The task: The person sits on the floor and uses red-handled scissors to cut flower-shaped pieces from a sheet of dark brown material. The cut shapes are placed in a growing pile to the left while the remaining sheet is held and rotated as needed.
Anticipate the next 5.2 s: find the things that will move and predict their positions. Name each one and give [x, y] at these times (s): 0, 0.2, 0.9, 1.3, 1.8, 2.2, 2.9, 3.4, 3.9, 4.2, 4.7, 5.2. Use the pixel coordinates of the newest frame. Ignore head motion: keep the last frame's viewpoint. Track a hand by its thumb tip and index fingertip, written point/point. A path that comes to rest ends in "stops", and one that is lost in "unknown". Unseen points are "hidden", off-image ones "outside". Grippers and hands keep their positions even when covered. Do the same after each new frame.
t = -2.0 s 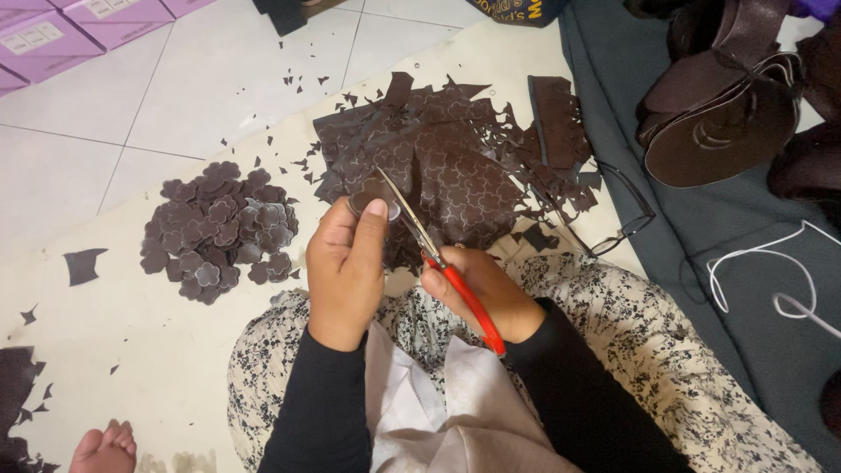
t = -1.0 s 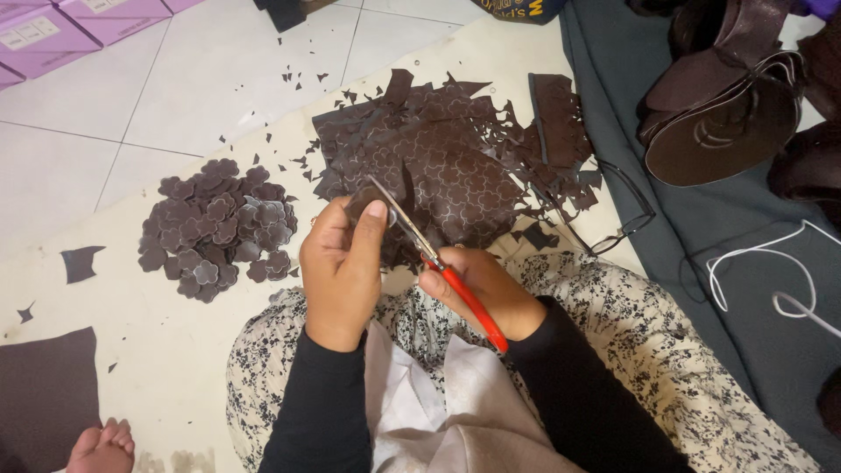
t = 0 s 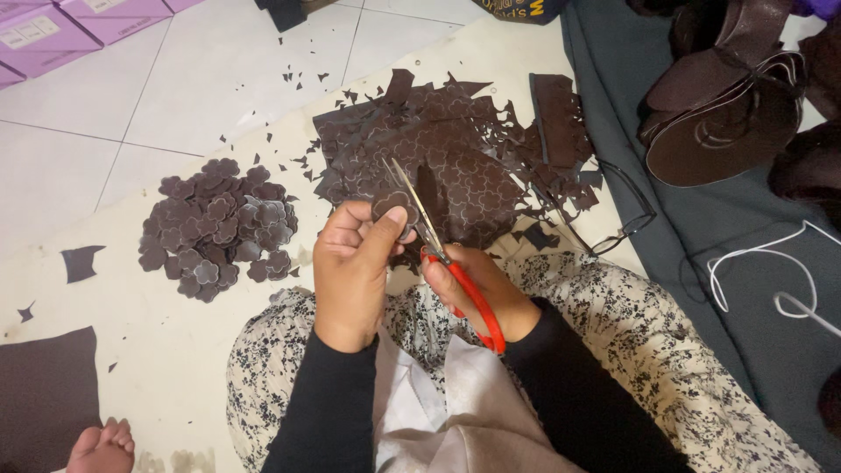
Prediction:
brown flower-shaped cutout: [394, 213] [397, 208] [387, 215] [372, 216] [376, 207] [372, 210] [377, 209] [367, 207] [371, 207] [370, 210] [370, 214] [376, 217]
left hand: [395, 214]/[394, 215] [399, 212]/[397, 216] [388, 213]/[394, 211] [374, 211]/[378, 206] [385, 213]/[386, 209] [379, 212]/[384, 212] [385, 213]/[388, 220] [374, 209]/[382, 206] [377, 210]/[385, 210] [378, 214]/[385, 217] [375, 217]/[385, 218] [383, 222]/[391, 221]
right hand: [430, 267]/[433, 288] [424, 265]/[426, 277] [424, 271]/[437, 286] [423, 266]/[454, 292] [422, 269]/[429, 281] [412, 285]/[415, 287] [420, 273]/[428, 289] [418, 275]/[430, 292] [418, 274]/[431, 291] [423, 279]/[431, 290] [423, 281]/[440, 292] [423, 283]/[431, 286]

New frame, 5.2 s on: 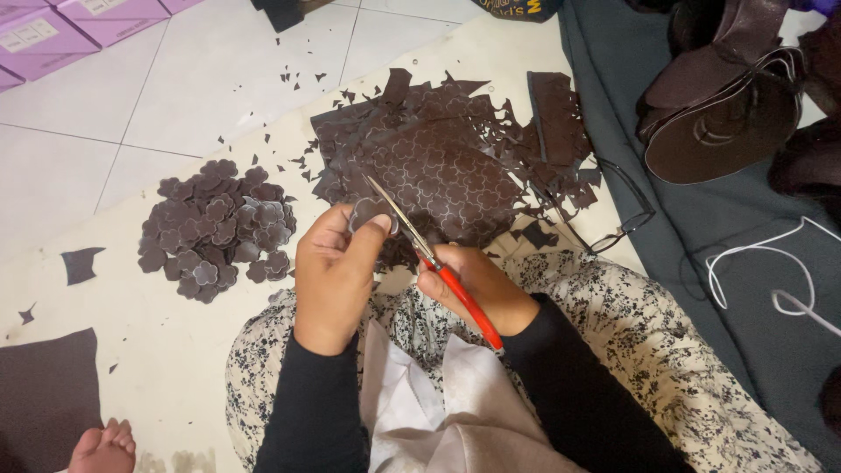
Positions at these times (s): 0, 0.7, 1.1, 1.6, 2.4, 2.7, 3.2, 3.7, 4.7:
red-handled scissors: [432, 260] [430, 252] [429, 252] [432, 255] [428, 253] [429, 252] [439, 246] [443, 241] [471, 234]
brown flower-shaped cutout: [373, 217] [381, 210] [374, 209] [371, 216] [371, 209] [370, 208] [384, 218] [264, 192] hidden
left hand: [380, 222]/[388, 221] [387, 210]/[392, 209] [377, 209]/[383, 199] [377, 214]/[381, 210] [384, 215]/[390, 208] [384, 216]/[384, 204] [379, 223]/[385, 215] [261, 198]/[241, 195] [399, 221]/[359, 182]
right hand: [420, 282]/[429, 286] [420, 271]/[430, 284] [417, 272]/[438, 288] [418, 273]/[437, 286] [412, 283]/[424, 281] [413, 279]/[423, 284] [419, 263]/[437, 279] [427, 258]/[438, 273] [457, 242]/[475, 269]

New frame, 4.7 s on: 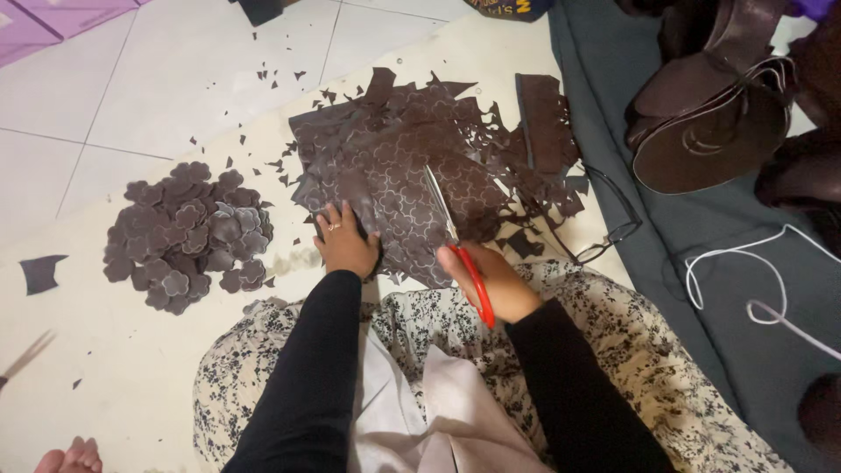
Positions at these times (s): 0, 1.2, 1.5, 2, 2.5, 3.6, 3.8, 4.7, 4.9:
red-handled scissors: [456, 243] [469, 185] [492, 186] [441, 274] [426, 283] [432, 278] [432, 281] [426, 289] [425, 287]
brown strip with three flower outlines: hidden [393, 210] [402, 200] [301, 229] [306, 228] [309, 214] [308, 212] [301, 201] [318, 203]
left hand: [384, 226]/[342, 185] [352, 187]/[348, 157] [412, 254]/[419, 243] [356, 232]/[346, 228] [371, 244]/[362, 237] [371, 243]/[362, 224] [366, 242]/[358, 221] [359, 246]/[347, 223] [370, 248]/[359, 221]
right hand: [442, 252]/[460, 278] [414, 226]/[438, 222] [426, 225]/[450, 217] [404, 322]/[423, 301] [404, 326]/[421, 306] [419, 307]/[428, 311] [419, 312]/[429, 313] [411, 316]/[423, 319] [415, 321]/[426, 316]

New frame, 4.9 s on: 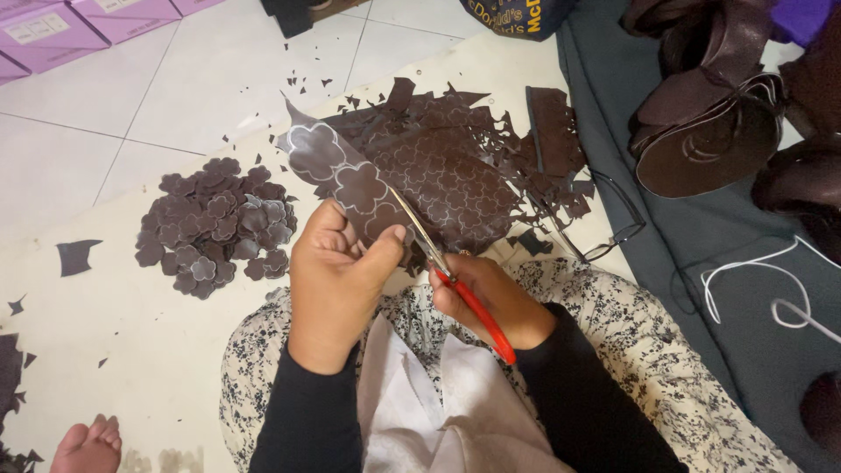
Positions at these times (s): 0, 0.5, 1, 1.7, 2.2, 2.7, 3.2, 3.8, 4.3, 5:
red-handled scissors: [444, 269] [443, 267] [441, 265] [450, 255] [453, 254] [453, 259] [447, 263] stops
brown strip with three flower outlines: [352, 184] [358, 180] [355, 182] [374, 210] [373, 213] [360, 207] [351, 199] [351, 190] stops
left hand: [397, 228]/[388, 203] [399, 229]/[382, 202] [402, 228]/[390, 202] [423, 226]/[424, 222] [421, 222]/[420, 216] [412, 224]/[403, 204] [399, 219]/[391, 206] [395, 217]/[392, 203] [396, 219]/[395, 203] [398, 219]/[393, 196]
right hand: [436, 297]/[443, 300] [434, 302]/[446, 299] [438, 304]/[441, 300] [444, 286]/[435, 285] [442, 277]/[442, 286] [440, 285]/[447, 292] [437, 285]/[446, 297] [431, 292]/[441, 293] [431, 291]/[439, 296] [427, 285]/[446, 300]

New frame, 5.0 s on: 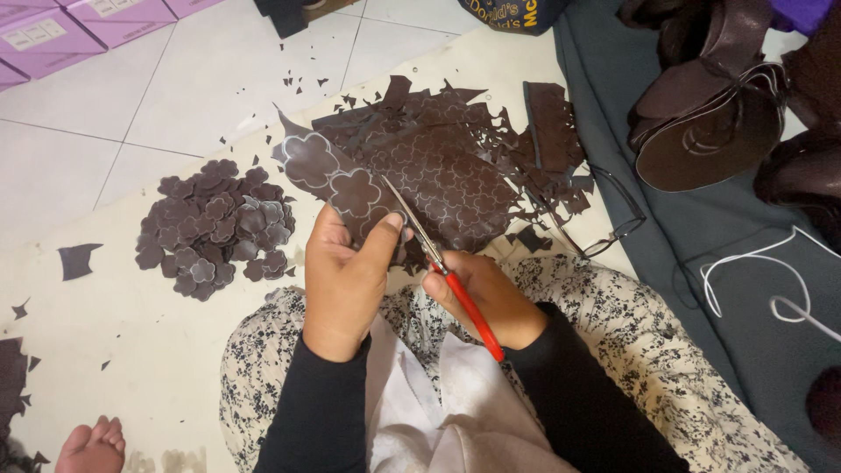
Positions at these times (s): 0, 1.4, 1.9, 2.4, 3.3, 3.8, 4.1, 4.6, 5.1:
brown strip with three flower outlines: [350, 188] [362, 187] [382, 168] [382, 172] [394, 176] [397, 177] [402, 175] [390, 169] [389, 170]
left hand: [393, 218]/[388, 195] [402, 224]/[393, 200] [398, 217]/[387, 196] [395, 220]/[385, 199] [387, 224]/[375, 215] [382, 217]/[374, 215] [394, 220]/[387, 221] [401, 216]/[392, 217] [394, 216]/[385, 215]

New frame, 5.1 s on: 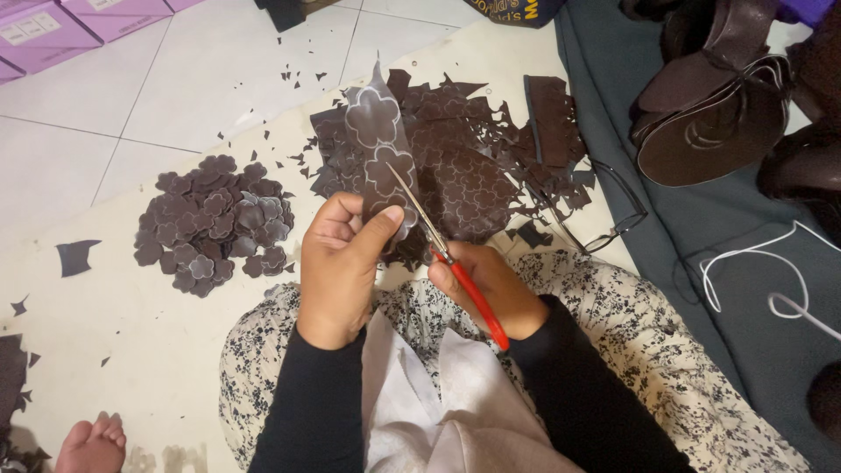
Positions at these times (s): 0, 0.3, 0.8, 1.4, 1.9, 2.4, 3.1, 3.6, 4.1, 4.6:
brown strip with three flower outlines: [388, 166] [388, 171] [407, 172] [410, 170] [428, 175] [431, 182] [445, 177] [446, 188] [438, 194] [448, 202]
left hand: [393, 212]/[384, 211] [382, 215]/[375, 216] [395, 216]/[388, 220] [386, 209]/[385, 208] [397, 212]/[404, 215] [392, 213]/[397, 221] [399, 205]/[411, 203] [402, 210]/[410, 198] [389, 209]/[400, 196] [400, 219]/[410, 209]

